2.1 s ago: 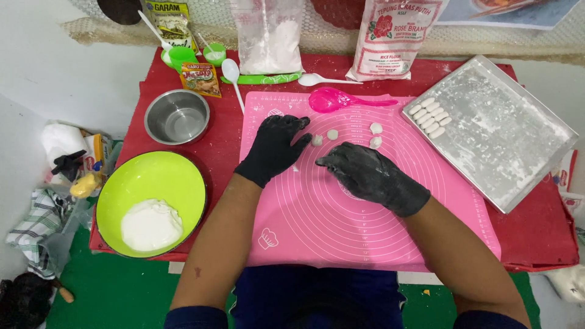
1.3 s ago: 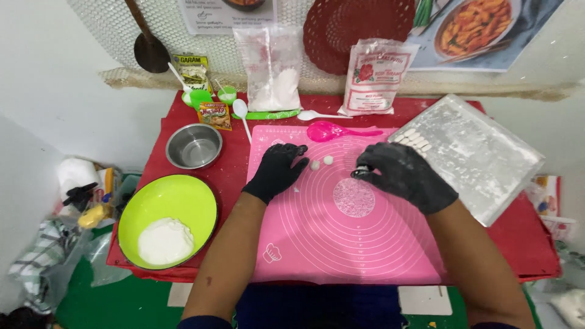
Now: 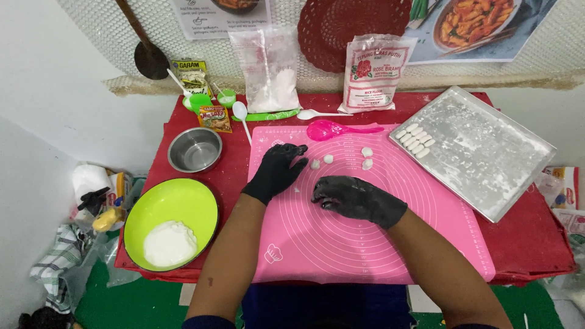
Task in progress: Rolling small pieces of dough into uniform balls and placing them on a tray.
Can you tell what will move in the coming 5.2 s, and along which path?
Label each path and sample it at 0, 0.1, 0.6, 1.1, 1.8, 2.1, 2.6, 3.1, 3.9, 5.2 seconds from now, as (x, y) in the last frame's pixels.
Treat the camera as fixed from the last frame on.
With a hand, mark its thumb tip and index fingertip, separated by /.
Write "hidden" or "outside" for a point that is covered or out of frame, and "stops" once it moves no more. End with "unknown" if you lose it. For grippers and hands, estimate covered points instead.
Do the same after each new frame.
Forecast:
right hand: (316, 206)/(315, 200) (316, 202)/(317, 194) (317, 207)/(313, 204) (319, 205)/(309, 204) (312, 210)/(312, 200) (316, 205)/(307, 200) (316, 205)/(309, 198) (314, 203)/(306, 194) (314, 210)/(312, 201) (321, 194)/(314, 188)

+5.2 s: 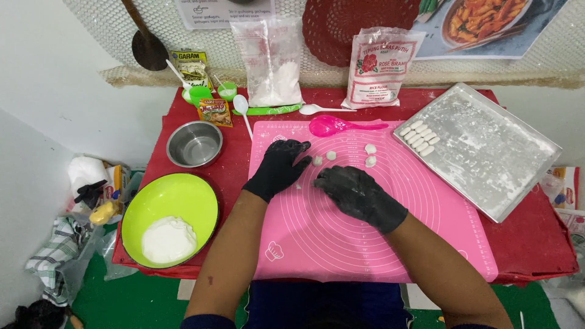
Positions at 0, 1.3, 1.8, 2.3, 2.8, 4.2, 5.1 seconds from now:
right hand: (323, 191)/(316, 185) (315, 206)/(314, 191) (314, 205)/(318, 193) (325, 197)/(315, 191) (323, 201)/(325, 196) (317, 204)/(321, 197) (320, 200)/(318, 188)

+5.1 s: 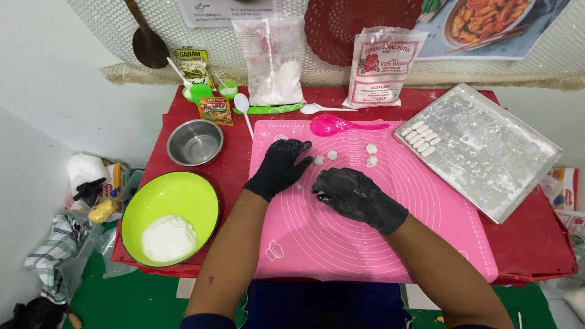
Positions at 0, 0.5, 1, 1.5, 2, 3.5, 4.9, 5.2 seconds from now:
small white dough piece: (319, 196) (318, 196) (319, 195) (320, 198) hidden (322, 167) hidden hidden
left hand: (312, 158)/(311, 142) (311, 159)/(310, 143) (312, 159)/(311, 143) (311, 159)/(310, 144) (311, 159)/(310, 143) (327, 179)/(330, 172) (321, 173)/(322, 164) (329, 181)/(331, 165)
right hand: (321, 200)/(319, 187) (318, 201)/(323, 196) (314, 206)/(316, 196) (315, 206)/(316, 194) (324, 198)/(318, 189) (319, 181)/(323, 168) (319, 179)/(313, 160) (318, 179)/(317, 167)

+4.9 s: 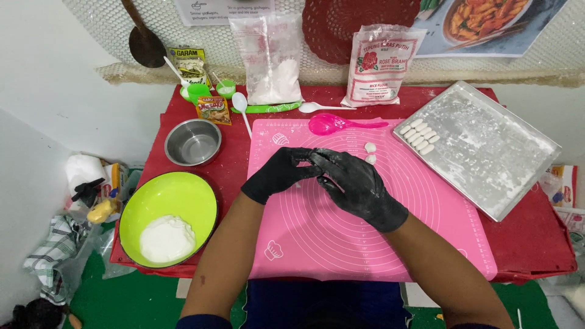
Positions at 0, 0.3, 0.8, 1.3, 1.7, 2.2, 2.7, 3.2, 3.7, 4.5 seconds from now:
left hand: (320, 172)/(321, 163) (328, 180)/(330, 164) (317, 147)/(325, 148) (306, 138)/(317, 138) (306, 137)/(318, 139) stops
right hand: (318, 178)/(312, 159) (317, 178)/(316, 166) (320, 176)/(314, 165) (315, 202)/(315, 197) (314, 204)/(313, 191) (320, 198)/(318, 193) (319, 195)/(314, 186) (317, 195)/(317, 189) (318, 194)/(316, 186) (318, 197)/(315, 184)

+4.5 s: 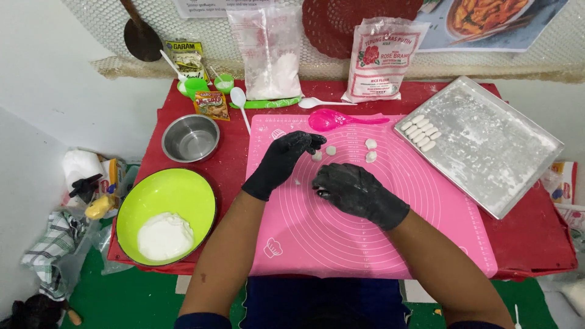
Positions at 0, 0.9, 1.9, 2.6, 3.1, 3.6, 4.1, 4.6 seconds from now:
right hand: (318, 195)/(315, 181) (316, 193)/(312, 184) (315, 202)/(319, 192) (315, 197)/(321, 190) (317, 194)/(323, 190) (318, 193)/(319, 187) stops

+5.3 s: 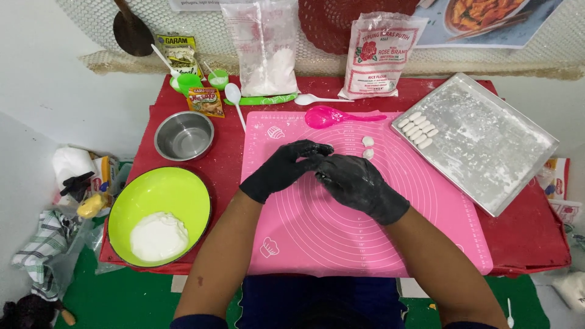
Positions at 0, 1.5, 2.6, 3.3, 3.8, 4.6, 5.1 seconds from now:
left hand: (325, 160)/(330, 152) (327, 179)/(329, 160) (326, 177)/(330, 154) (325, 176)/(329, 155) (324, 174)/(327, 153) (317, 157)/(324, 146) (307, 144)/(317, 135)
right hand: (320, 181)/(318, 172) (313, 177)/(312, 167) (314, 175)/(314, 165) (313, 174)/(314, 164) (311, 175)/(314, 164) (323, 167)/(317, 157) (316, 183)/(310, 177)

